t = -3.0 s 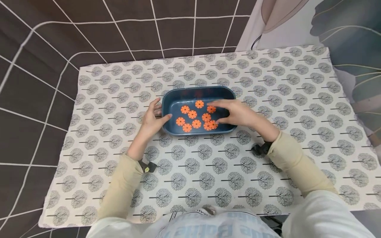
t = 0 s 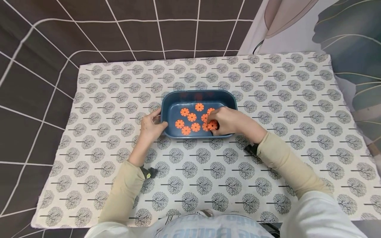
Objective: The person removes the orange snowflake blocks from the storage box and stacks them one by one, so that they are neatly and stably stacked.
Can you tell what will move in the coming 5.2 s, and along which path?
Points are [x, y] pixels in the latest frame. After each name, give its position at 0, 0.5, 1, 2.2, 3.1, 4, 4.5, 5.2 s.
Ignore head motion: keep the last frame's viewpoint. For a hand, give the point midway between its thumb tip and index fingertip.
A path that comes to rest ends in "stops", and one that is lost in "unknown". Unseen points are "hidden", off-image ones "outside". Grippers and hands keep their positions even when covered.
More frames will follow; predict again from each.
orange snowflake block: [213, 125] [228, 116] [249, 107] [247, 117] stops
right hand: [213, 128] [228, 118] [250, 109] [246, 118] [238, 106] [209, 127] [207, 130] [208, 131]

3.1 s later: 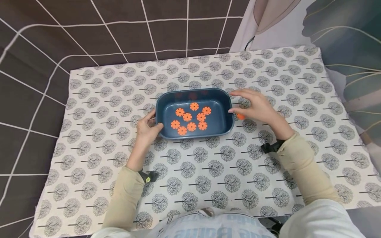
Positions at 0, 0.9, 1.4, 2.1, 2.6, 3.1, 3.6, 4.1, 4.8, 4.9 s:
orange snowflake block: [202, 126] [202, 126] [202, 127] [203, 129] [203, 129] [203, 128] [201, 120] [222, 111] [242, 113] [242, 114]
right hand: [233, 104] [205, 126] [202, 129] [203, 131] [203, 132] [203, 130] [202, 122] [223, 112] [245, 115] [245, 115]

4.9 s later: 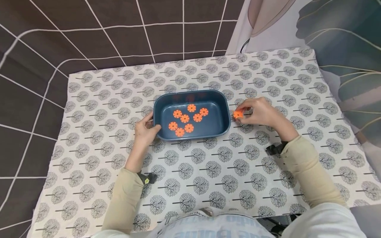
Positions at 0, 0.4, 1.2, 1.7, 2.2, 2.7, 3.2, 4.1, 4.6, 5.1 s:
right hand: [241, 116] [239, 117] [239, 117] [239, 117] [240, 117] [239, 107] [229, 96] [204, 110] [203, 112] [203, 115]

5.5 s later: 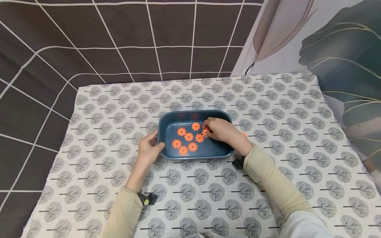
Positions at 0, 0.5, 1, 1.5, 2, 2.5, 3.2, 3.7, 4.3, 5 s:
orange snowflake block: [206, 133] [206, 133] [206, 133] [204, 134] [213, 129] [227, 126] [238, 125] [244, 131] [243, 134] [243, 135]
right hand: [206, 133] [205, 134] [206, 135] [208, 136] [213, 131] [227, 128] [240, 127] [245, 132] [245, 136] [244, 136]

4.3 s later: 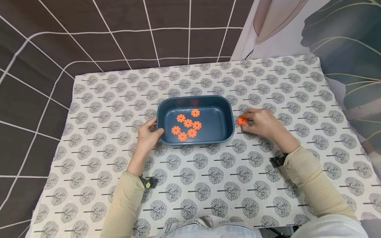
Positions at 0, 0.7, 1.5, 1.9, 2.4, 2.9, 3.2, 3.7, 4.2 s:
right hand: [244, 123] [243, 123] [244, 121] [240, 109] [224, 109] [208, 119] [203, 122] [197, 127] [197, 129]

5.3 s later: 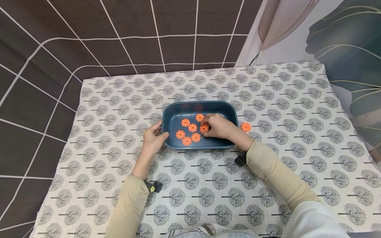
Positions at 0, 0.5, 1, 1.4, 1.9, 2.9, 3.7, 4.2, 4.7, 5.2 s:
orange snowflake block: [204, 128] [214, 118] [239, 114] [247, 118] [247, 123] [246, 126] stops
right hand: [203, 130] [214, 119] [239, 115] [248, 119] [249, 124] [247, 127] [248, 117] [226, 116] [208, 125] [197, 138]

